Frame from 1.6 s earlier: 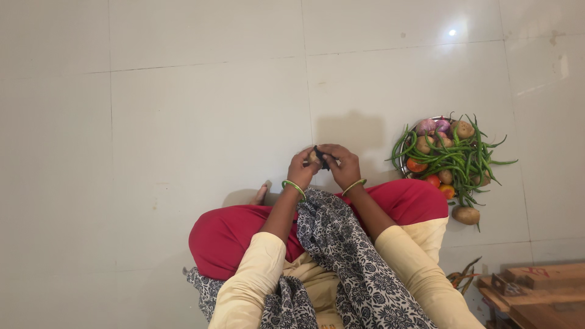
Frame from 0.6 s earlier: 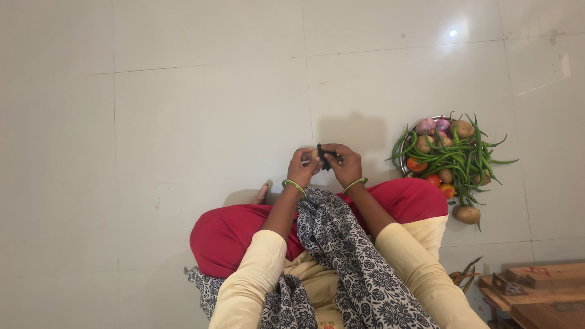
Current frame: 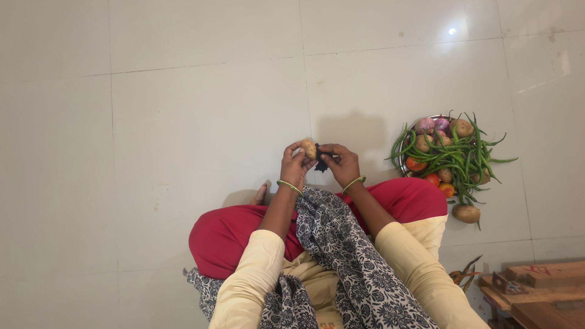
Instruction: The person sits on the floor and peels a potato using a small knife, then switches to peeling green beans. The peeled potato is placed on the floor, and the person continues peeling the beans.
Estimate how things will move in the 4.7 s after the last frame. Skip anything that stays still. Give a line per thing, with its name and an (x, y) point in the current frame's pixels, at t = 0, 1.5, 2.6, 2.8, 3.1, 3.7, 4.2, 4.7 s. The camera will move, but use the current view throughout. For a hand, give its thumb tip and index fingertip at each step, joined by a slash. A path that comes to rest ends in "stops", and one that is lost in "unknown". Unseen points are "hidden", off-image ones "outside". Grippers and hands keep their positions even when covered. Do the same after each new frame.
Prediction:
left hand: (302, 149)/(302, 144) (314, 159)/(311, 146) (316, 160)/(313, 145) (314, 158)/(315, 147) (307, 154)/(306, 147) (312, 154)/(314, 144) (307, 155)/(307, 147) (311, 151)/(307, 143)

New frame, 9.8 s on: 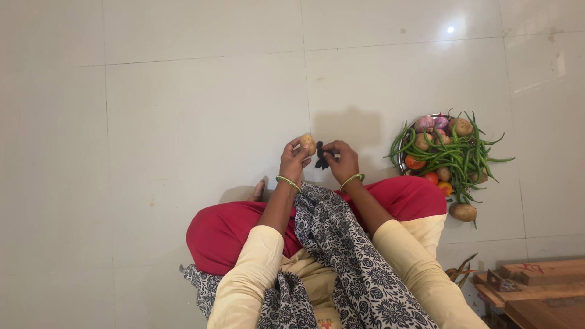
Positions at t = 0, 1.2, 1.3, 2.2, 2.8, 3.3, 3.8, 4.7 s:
small brown potato: (307, 144) (314, 148) (311, 146) (313, 149) (309, 147) (317, 153) (307, 147) (309, 149)
left hand: (307, 146)/(302, 139) (314, 155)/(310, 138) (312, 154)/(308, 137) (318, 158)/(310, 140) (317, 156)/(308, 137) (319, 162)/(314, 140) (314, 156)/(306, 135) (313, 157)/(304, 142)

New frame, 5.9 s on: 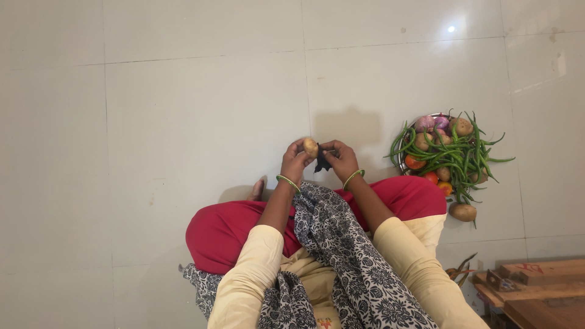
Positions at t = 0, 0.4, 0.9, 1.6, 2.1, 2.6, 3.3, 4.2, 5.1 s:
left hand: (308, 152)/(306, 140) (314, 158)/(312, 143) (310, 154)/(307, 144) (317, 160)/(314, 145) (309, 153)/(305, 142) (312, 157)/(310, 141) (304, 151)/(299, 142) (313, 156)/(316, 147) (319, 163)/(316, 144)

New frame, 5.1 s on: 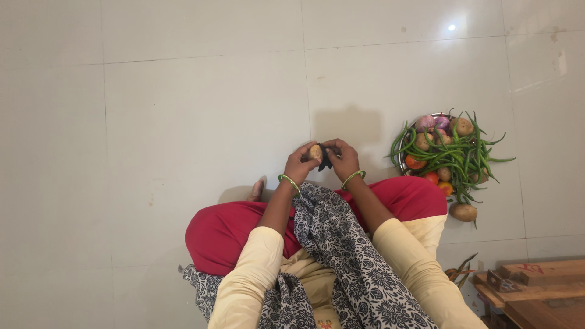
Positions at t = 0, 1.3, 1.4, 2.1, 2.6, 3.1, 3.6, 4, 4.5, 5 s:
small brown potato: (315, 153) (274, 116) (275, 114) (284, 119) stops
small black cloth: (324, 157) (316, 169) (317, 169) (324, 168) (326, 166) (391, 141) hidden hidden hidden hidden
small bunch of green beans: hidden hidden hidden hidden hidden hidden hidden hidden (367, 146) (314, 167)
left hand: (319, 162)/(316, 143) (278, 122)/(263, 113) (281, 115)/(265, 107) (386, 323)/(412, 301) unknown
right hand: (327, 150)/(324, 146) (318, 163)/(314, 159) (319, 163)/(315, 159) (326, 162)/(323, 157) (329, 162)/(323, 155) (387, 144)/(391, 137) (402, 161)/(397, 154) (397, 158)/(395, 155) (375, 156)/(364, 147) (385, 143)/(381, 139)

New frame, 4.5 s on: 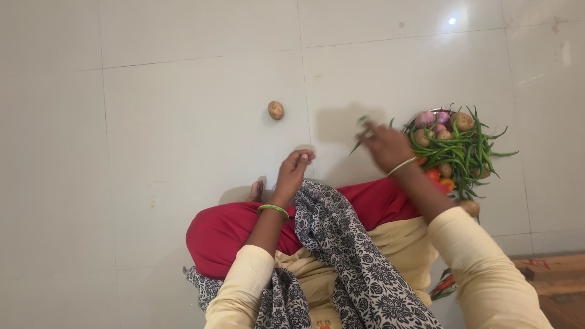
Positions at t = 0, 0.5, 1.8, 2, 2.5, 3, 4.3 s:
small black cloth: hidden hidden (346, 145) (346, 143) (334, 150) (322, 151) (328, 157)
small bunch of green beans: (362, 134) (309, 159) (329, 147) (333, 146) (322, 144) (317, 139) (331, 138)
left hand: (305, 155)/(311, 153) (307, 165)/(309, 152) (321, 162)/(323, 155) (324, 165)/(327, 160) (322, 160)/(324, 156) (319, 158)/(319, 155) (323, 166)/(323, 163)
right hand: (371, 144)/(359, 136) (382, 132)/(378, 128) (331, 137)/(342, 130) (336, 129)/(346, 127) (337, 149)/(341, 136) (330, 157)/(329, 144) (328, 153)/(329, 151)

